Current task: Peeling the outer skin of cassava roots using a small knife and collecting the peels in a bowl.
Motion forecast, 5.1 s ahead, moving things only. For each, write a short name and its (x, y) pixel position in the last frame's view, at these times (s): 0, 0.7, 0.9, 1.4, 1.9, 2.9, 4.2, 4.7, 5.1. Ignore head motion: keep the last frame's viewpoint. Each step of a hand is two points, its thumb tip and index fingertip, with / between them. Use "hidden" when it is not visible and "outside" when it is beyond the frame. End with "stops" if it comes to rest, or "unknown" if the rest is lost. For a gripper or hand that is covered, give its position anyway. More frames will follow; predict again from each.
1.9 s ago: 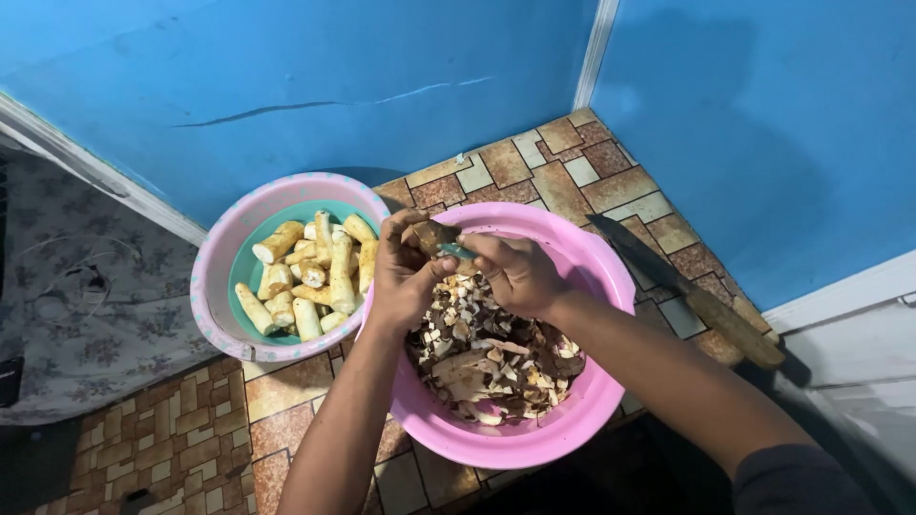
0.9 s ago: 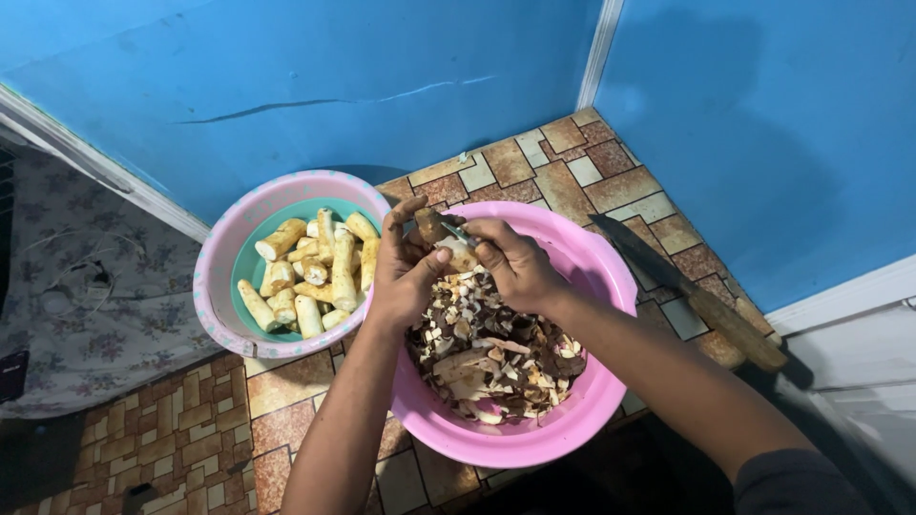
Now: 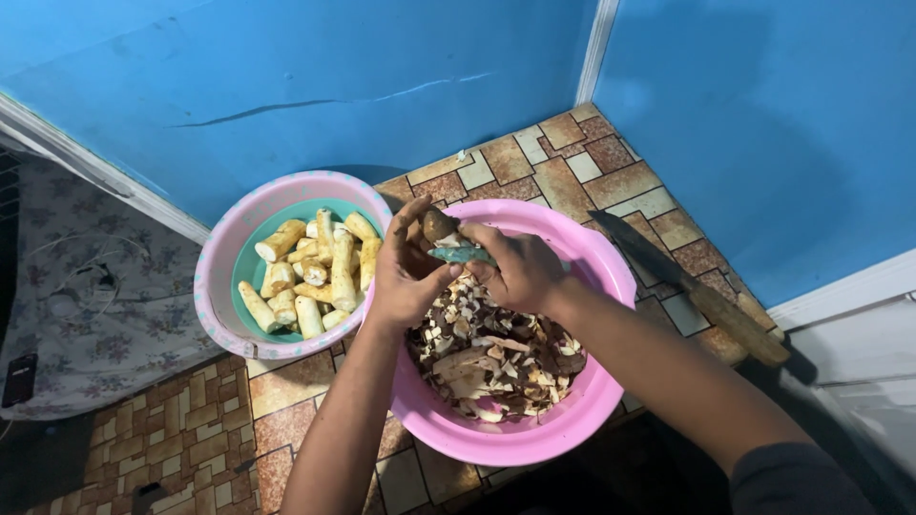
small teal knife: (462, 255) (460, 253) (454, 253) (452, 247) (459, 240) (469, 233) (454, 247) (458, 232) (446, 240)
left hand: (460, 266)/(422, 192) (458, 263)/(425, 209) (454, 261)/(424, 218) (451, 255)/(422, 230) (444, 246)/(421, 212) (437, 250)/(407, 192) (459, 252)/(425, 207) (460, 238)/(437, 216) (459, 246)/(435, 228)
right hand: (466, 263)/(458, 228) (474, 262)/(462, 236) (478, 262)/(460, 237) (475, 258)/(454, 238) (476, 251)/(454, 234) (480, 240)/(481, 221) (473, 259)/(460, 240) (469, 243)/(458, 213) (463, 251)/(452, 231)

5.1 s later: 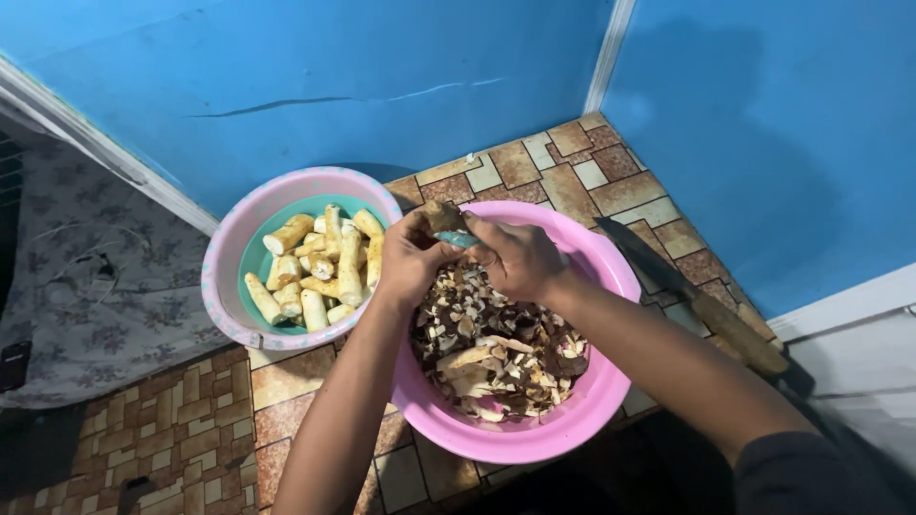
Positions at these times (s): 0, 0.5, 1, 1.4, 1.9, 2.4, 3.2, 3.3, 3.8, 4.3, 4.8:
small teal knife: (458, 239) (468, 231) (467, 237) (469, 228) (471, 229) (476, 217) (468, 240) (465, 238) (467, 234) (473, 230) (468, 238)
left hand: (471, 245)/(449, 226) (468, 242)/(451, 219) (476, 243)/(456, 224) (469, 241)/(455, 213) (457, 236)/(433, 191) (457, 233)/(437, 191) (470, 247)/(450, 195) (470, 248)/(450, 200) (472, 240)/(453, 207) (466, 237)/(447, 209) (452, 230)/(454, 217)
right hand: (474, 251)/(464, 230) (483, 245)/(468, 226) (484, 249)/(471, 224) (487, 241)/(472, 222) (487, 240)/(471, 228) (487, 230)/(479, 227) (485, 251)/(476, 229) (486, 250)/(475, 234) (484, 246)/(472, 232) (487, 240)/(471, 227) (487, 249)/(470, 233)

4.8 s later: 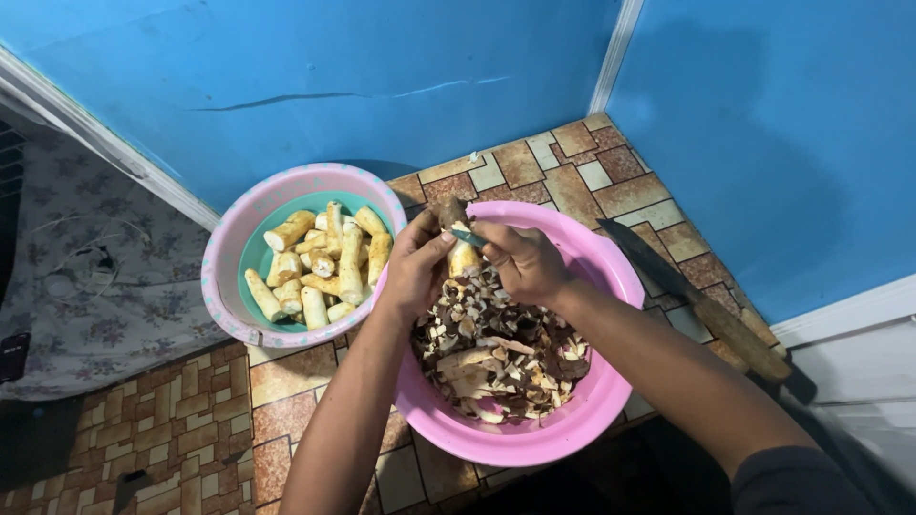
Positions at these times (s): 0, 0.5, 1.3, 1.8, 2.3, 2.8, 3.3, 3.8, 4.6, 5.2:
small teal knife: (469, 237) (463, 260) (475, 242) (470, 236) (470, 242) (468, 242) (463, 237) (473, 233) (486, 228) (474, 237)
left hand: (453, 230)/(455, 216) (428, 222)/(425, 192) (480, 255)/(441, 177) (476, 255)/(450, 191) (481, 260)/(452, 191) (482, 251)/(456, 198) (483, 255)/(457, 199) (480, 246)/(448, 185) (443, 216)/(418, 172) (466, 240)/(448, 183)
right hand: (488, 249)/(472, 232) (486, 268)/(470, 248) (487, 254)/(479, 225) (482, 249)/(475, 215) (480, 255)/(476, 217) (477, 252)/(474, 225) (482, 251)/(468, 227) (480, 248)/(470, 219) (490, 232)/(495, 211) (483, 252)/(476, 216)

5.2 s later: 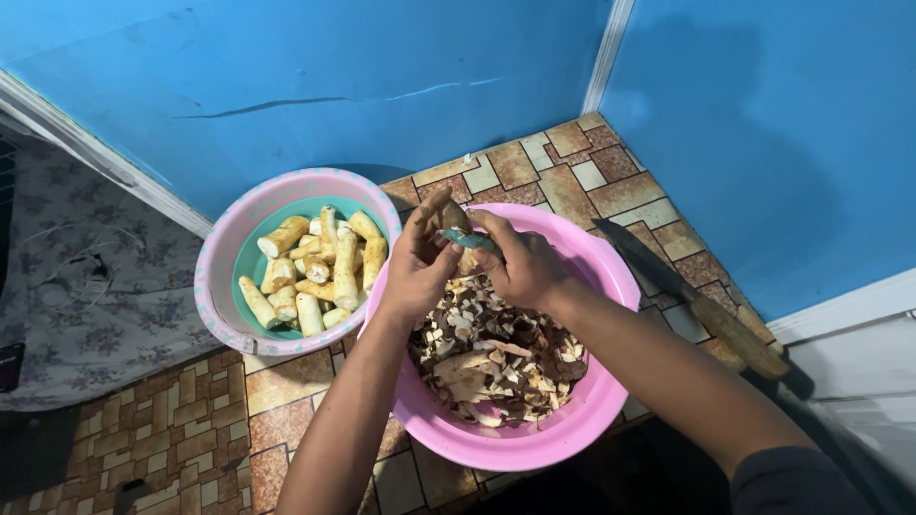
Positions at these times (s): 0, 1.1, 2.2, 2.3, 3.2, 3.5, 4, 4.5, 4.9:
left hand: (461, 244)/(442, 187) (465, 244)/(433, 183) (468, 256)/(443, 195) (475, 255)/(452, 195) (472, 246)/(437, 176) (468, 248)/(439, 184) (472, 250)/(442, 181) (469, 259)/(448, 188) (468, 260)/(444, 188)

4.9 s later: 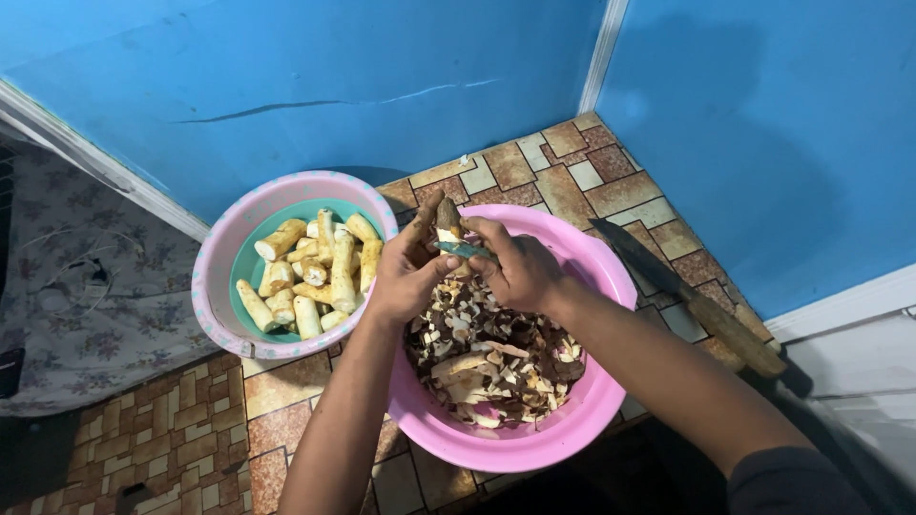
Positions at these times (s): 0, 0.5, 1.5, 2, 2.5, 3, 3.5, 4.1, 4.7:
left hand: (464, 261)/(438, 190) (464, 255)/(444, 188) (457, 253)/(430, 210) (452, 244)/(422, 191) (459, 253)/(435, 196) (467, 256)/(444, 202) (471, 256)/(444, 210) (466, 249)/(437, 199) (443, 235)/(424, 190)
right hand: (468, 263)/(463, 228) (473, 262)/(467, 231) (470, 256)/(450, 237) (477, 249)/(470, 227) (474, 263)/(469, 229) (475, 263)/(470, 229) (473, 264)/(462, 226) (485, 251)/(473, 222) (479, 247)/(468, 229)

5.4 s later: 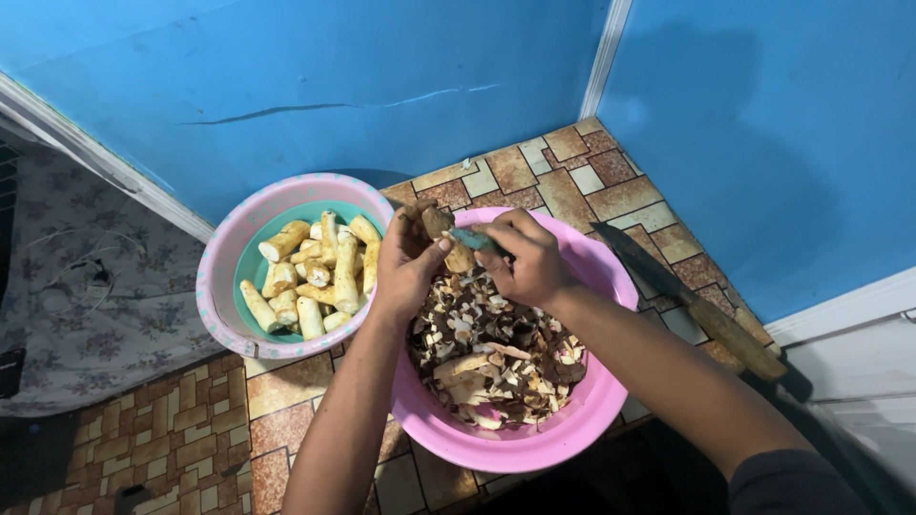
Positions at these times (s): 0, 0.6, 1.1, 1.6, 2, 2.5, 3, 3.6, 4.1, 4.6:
left hand: (450, 242)/(432, 199) (451, 243)/(433, 199) (468, 259)/(436, 189) (468, 260)/(446, 199) (469, 260)/(453, 205) (468, 255)/(454, 199) (472, 255)/(451, 207) (447, 241)/(442, 201) (453, 244)/(438, 199) (470, 257)/(455, 205)
right hand: (472, 247)/(472, 231) (477, 248)/(495, 229) (473, 258)/(474, 229) (473, 262)/(472, 225) (474, 264)/(471, 232) (471, 258)/(466, 240) (469, 252)/(461, 228) (472, 253)/(463, 235) (463, 252)/(463, 219) (469, 265)/(469, 231)

